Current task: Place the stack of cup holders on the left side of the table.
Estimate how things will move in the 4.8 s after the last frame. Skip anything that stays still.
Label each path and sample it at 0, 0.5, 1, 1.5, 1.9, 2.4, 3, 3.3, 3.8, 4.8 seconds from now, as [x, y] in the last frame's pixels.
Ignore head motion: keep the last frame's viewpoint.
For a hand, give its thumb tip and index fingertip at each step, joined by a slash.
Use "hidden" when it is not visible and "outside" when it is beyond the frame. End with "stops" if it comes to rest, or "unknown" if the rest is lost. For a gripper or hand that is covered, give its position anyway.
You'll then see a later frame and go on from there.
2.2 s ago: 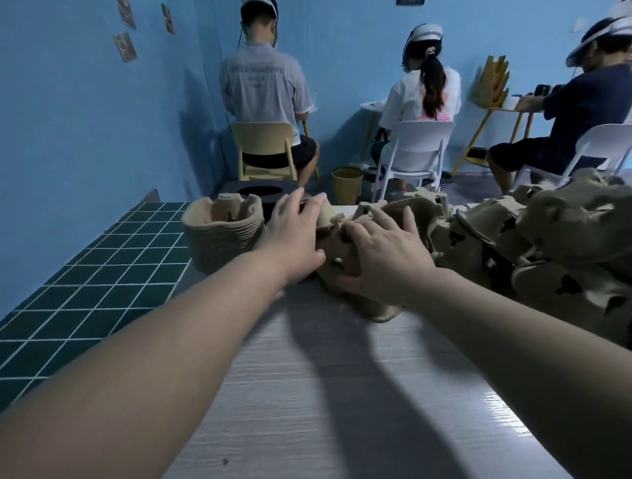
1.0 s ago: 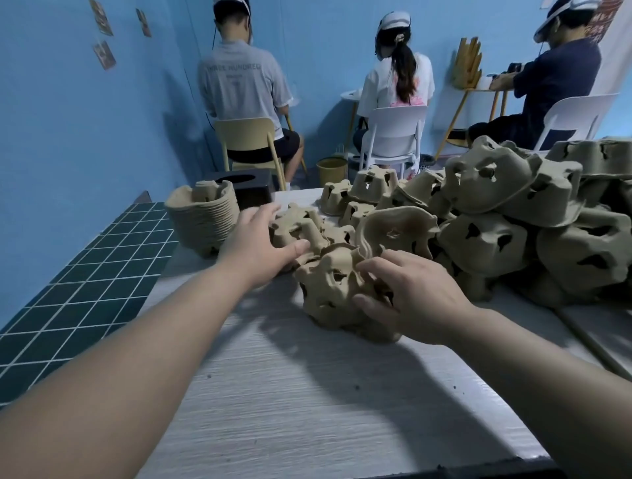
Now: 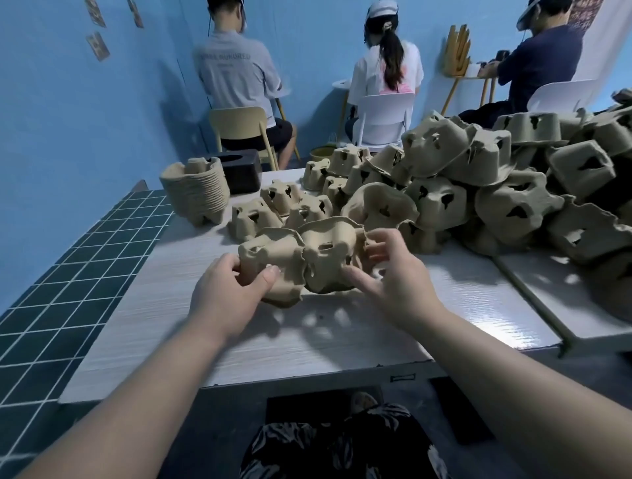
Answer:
brown pulp cup holder: [272, 265] [268, 276] [243, 281] [246, 281] [242, 279] [281, 306] [289, 319] [290, 311] [311, 296] [305, 294]
brown pulp cup holder: [332, 255] [337, 266] [322, 288] [321, 284] [322, 289] [321, 255] [289, 300] [291, 293] [311, 283] [306, 282]
brown pulp cup holder: [380, 207] [380, 207] [380, 207] [380, 207] [380, 207] [380, 207] [380, 207] [380, 207] [378, 210] [400, 221]
left hand: [274, 266]/[254, 270] [270, 266]/[253, 273] [200, 273]/[216, 274] [218, 279]/[211, 264] [231, 288]/[199, 270] [250, 286]/[243, 267] [257, 289]/[258, 273] [308, 321]/[270, 259] [326, 322]/[292, 247] [321, 319]/[282, 251]
right hand: [341, 269]/[361, 236] [342, 290]/[356, 250] [339, 315]/[346, 300] [357, 290]/[341, 290] [345, 316]/[335, 303] [355, 264]/[357, 268] [317, 322]/[318, 303] [323, 321]/[321, 306] [367, 263]/[366, 228] [415, 261]/[411, 254]

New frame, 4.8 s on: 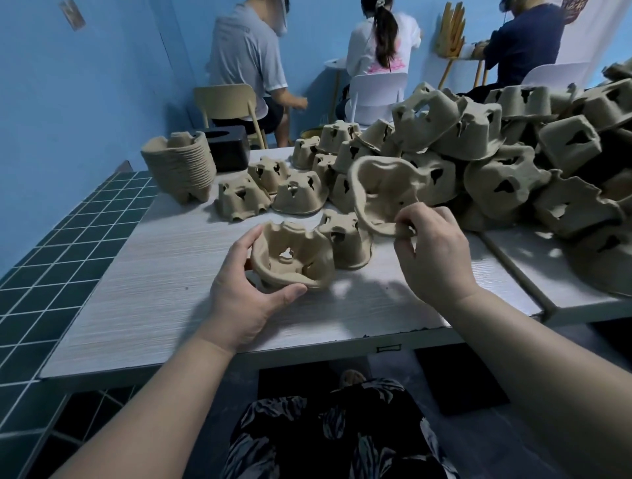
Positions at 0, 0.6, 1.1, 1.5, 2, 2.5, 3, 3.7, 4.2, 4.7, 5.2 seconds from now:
brown pulp cup holder: [292, 267] [286, 272] [286, 272] [286, 272] [283, 271] [281, 261] [276, 256] [276, 256] [276, 255] [269, 250] [231, 231]
brown pulp cup holder: [388, 194] [301, 238] [300, 243] [293, 239] [289, 247] [279, 247] [275, 242] [275, 243] hidden hidden hidden
brown pulp cup holder: [346, 239] [346, 239] [346, 239] [346, 239] [346, 239] [333, 235] [343, 205] [339, 223] [274, 220] [250, 232] [208, 205]
brown pulp cup holder: [300, 194] [300, 194] [300, 194] [300, 194] [300, 194] [300, 194] [300, 194] [300, 194] [300, 194] [300, 194] [284, 188]
left hand: [307, 290]/[268, 224] [308, 287]/[268, 223] [306, 286]/[269, 226] [303, 285]/[265, 226] [306, 285]/[261, 219] [296, 279]/[257, 222] [286, 273]/[245, 226] [287, 274]/[246, 223] [290, 270]/[245, 220] [283, 270]/[232, 212] [252, 246]/[207, 198]
right hand: [403, 235]/[399, 228] [338, 251]/[332, 247] [342, 252]/[330, 236] [332, 251]/[322, 241] [340, 262]/[315, 246] [337, 238]/[341, 199] [356, 220]/[366, 171] [381, 243]/[373, 228] [321, 239]/[320, 227] [302, 253]/[292, 218] [291, 203]/[291, 175]

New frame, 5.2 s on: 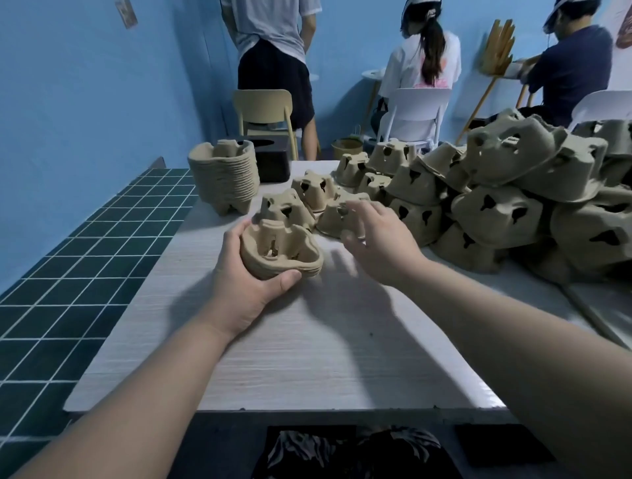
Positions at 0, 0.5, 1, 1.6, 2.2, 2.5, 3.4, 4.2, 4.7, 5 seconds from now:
brown pulp cup holder: [280, 258] [281, 260] [278, 260] [284, 261] [283, 257] [281, 263] [233, 246] [240, 248] [245, 250] [246, 250]
brown pulp cup holder: [341, 214] [338, 233] [356, 215] [359, 240] [318, 209] [286, 239] [230, 234] [236, 237] [241, 240] [242, 240]
brown pulp cup holder: [285, 208] [285, 208] [285, 208] [285, 208] [285, 208] [285, 208] [280, 213] [306, 225] [311, 226] [313, 229]
left hand: [302, 278]/[257, 219] [295, 283]/[249, 219] [293, 277]/[245, 216] [299, 280]/[253, 217] [300, 280]/[253, 215] [299, 281]/[251, 216] [249, 266]/[199, 206] [253, 268]/[207, 210] [257, 271]/[214, 209] [259, 271]/[213, 209]
right hand: [345, 230]/[346, 199] [336, 228]/[344, 201] [366, 200]/[367, 207] [385, 251]/[380, 192] [349, 228]/[350, 226] [323, 252]/[319, 245] [273, 211]/[277, 175] [292, 221]/[309, 199] [322, 229]/[319, 229] [330, 231]/[326, 219]

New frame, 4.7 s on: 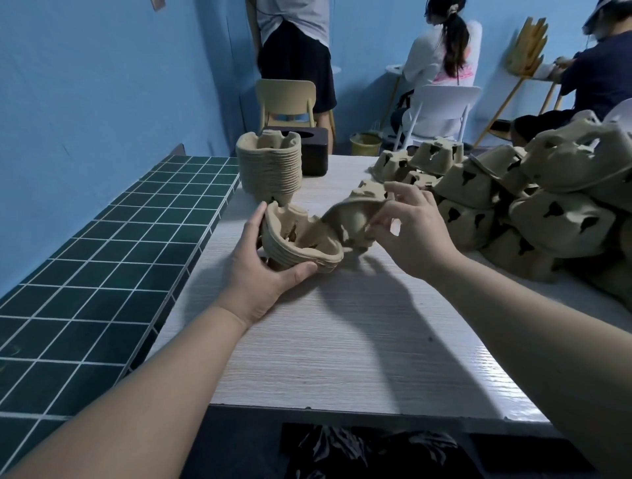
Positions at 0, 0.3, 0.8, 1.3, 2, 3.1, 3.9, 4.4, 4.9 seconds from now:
brown pulp cup holder: [300, 245] [301, 245] [301, 245] [299, 248] [322, 223] [377, 281] [410, 286] [459, 293] [470, 284]
brown pulp cup holder: [354, 223] [358, 226] [333, 204] [308, 224] [326, 211] [395, 276] [436, 282] hidden hidden
brown pulp cup holder: [369, 192] [369, 192] [369, 192] [369, 192] [368, 202] [450, 272] [507, 268] [486, 267] [488, 273]
left hand: [313, 268]/[269, 201] [314, 267]/[269, 201] [317, 267]/[266, 198] [319, 266]/[268, 202] [331, 245]/[290, 182] [396, 317]/[341, 228] [435, 326]/[371, 229] [494, 330]/[420, 228] [512, 326]/[436, 217]
right hand: [375, 227]/[372, 227] [386, 230]/[384, 218] [361, 209]/[358, 206] [344, 244]/[339, 238] [368, 199]/[380, 172] [471, 283]/[488, 221] [534, 290]/[523, 267] [522, 288]/[513, 271] [525, 305]/[493, 286]

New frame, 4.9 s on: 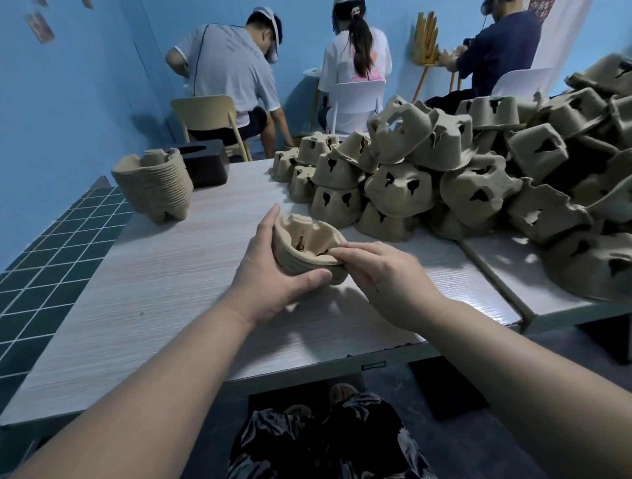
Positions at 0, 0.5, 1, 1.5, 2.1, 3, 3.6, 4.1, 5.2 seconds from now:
brown pulp cup holder: [308, 253] [335, 224] [333, 217] [328, 238] [302, 262] [231, 284] [245, 290] [271, 293] [297, 296]
brown pulp cup holder: [310, 241] [338, 212] [338, 205] [332, 226] [297, 252] [228, 275] [243, 282] [272, 288] hidden
brown pulp cup holder: [399, 130] [399, 130] [388, 152] [366, 173] [334, 225] [310, 265] [315, 265] [349, 273] [313, 264]
brown pulp cup holder: [443, 142] [436, 139] hidden hidden hidden [380, 241] stops
left hand: [334, 279]/[281, 203] [355, 249]/[309, 181] [352, 241]/[308, 179] [344, 263]/[301, 195] [326, 291]/[276, 210] [252, 304]/[196, 232] [271, 324]/[215, 237] [289, 331]/[244, 237] [325, 333]/[277, 237]
right hand: [346, 260]/[332, 251] [408, 149]/[435, 106] [385, 160]/[400, 127] [386, 210]/[381, 183] [360, 243]/[379, 194] [336, 275]/[321, 254] [330, 294]/[333, 291] [380, 292]/[364, 283] [359, 290]/[339, 277]

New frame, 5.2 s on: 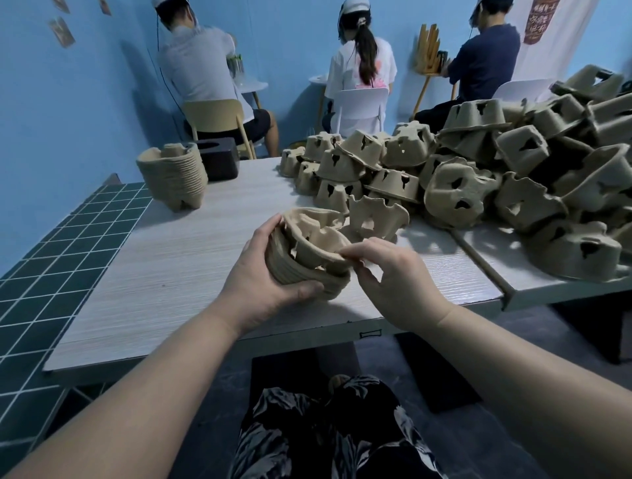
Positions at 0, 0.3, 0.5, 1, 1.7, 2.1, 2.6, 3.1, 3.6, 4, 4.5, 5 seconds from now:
brown pulp cup holder: [304, 265] [306, 261] [311, 257] [315, 255] [316, 253] [314, 254] [285, 252] [256, 254] [266, 247] [282, 238] [287, 232] [298, 212]
brown pulp cup holder: [377, 219] [377, 219] [377, 219] [389, 222] [386, 228] [345, 214] [289, 236] [254, 237] [267, 230] [284, 221] hidden hidden
brown pulp cup holder: [318, 216] [318, 216] [318, 216] [318, 216] [318, 216] [318, 216] [318, 216] [300, 220] [323, 219] [314, 190] [292, 211] [299, 199]
left hand: [328, 295]/[288, 215] [325, 291]/[280, 209] [330, 289]/[284, 209] [328, 286]/[286, 208] [328, 284]/[287, 210] [330, 284]/[288, 210] [303, 284]/[254, 209] [267, 280]/[223, 211] [279, 272]/[233, 207] [297, 263]/[252, 199] [311, 252]/[261, 193] [317, 224]/[283, 169]
right hand: [359, 263]/[341, 251] [357, 277]/[329, 259] [397, 237]/[385, 203] [401, 248]/[399, 241] [406, 250]/[405, 247] [372, 239]/[375, 239] [351, 230]/[345, 215] [318, 231]/[323, 232] [348, 242]/[346, 236] [337, 200]/[332, 195] [322, 224]/[312, 218] [323, 214]/[314, 210]

